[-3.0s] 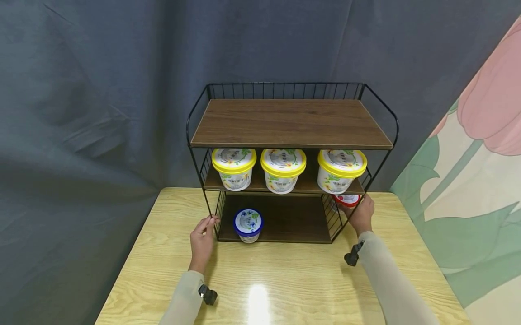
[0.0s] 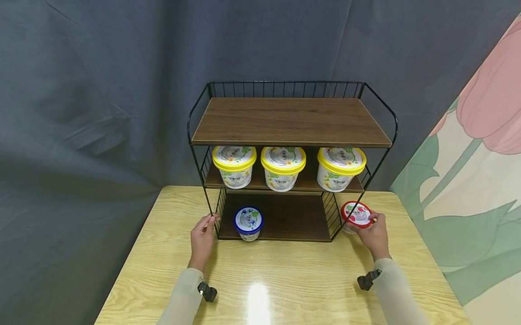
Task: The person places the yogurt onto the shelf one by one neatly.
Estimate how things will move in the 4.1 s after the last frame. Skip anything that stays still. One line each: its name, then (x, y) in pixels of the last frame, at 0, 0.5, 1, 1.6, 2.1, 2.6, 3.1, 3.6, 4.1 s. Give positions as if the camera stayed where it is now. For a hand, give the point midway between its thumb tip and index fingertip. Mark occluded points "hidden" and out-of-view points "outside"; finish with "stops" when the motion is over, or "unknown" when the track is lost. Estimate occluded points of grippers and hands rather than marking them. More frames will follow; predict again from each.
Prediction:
small yogurt tub with red lid: (356, 217) (358, 225) (357, 231) (355, 235) (356, 235) (357, 243) (345, 251) (327, 244) (307, 228)
right hand: (365, 222) (367, 231) (368, 237) (368, 237) (366, 236) (369, 244) (355, 252) (337, 243) (318, 228)

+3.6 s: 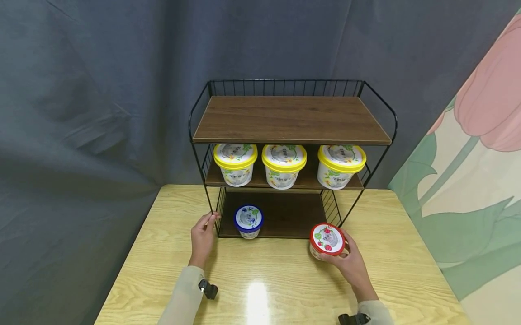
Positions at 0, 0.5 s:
small yogurt tub with red lid: (326, 241) (307, 226)
right hand: (337, 241) (318, 226)

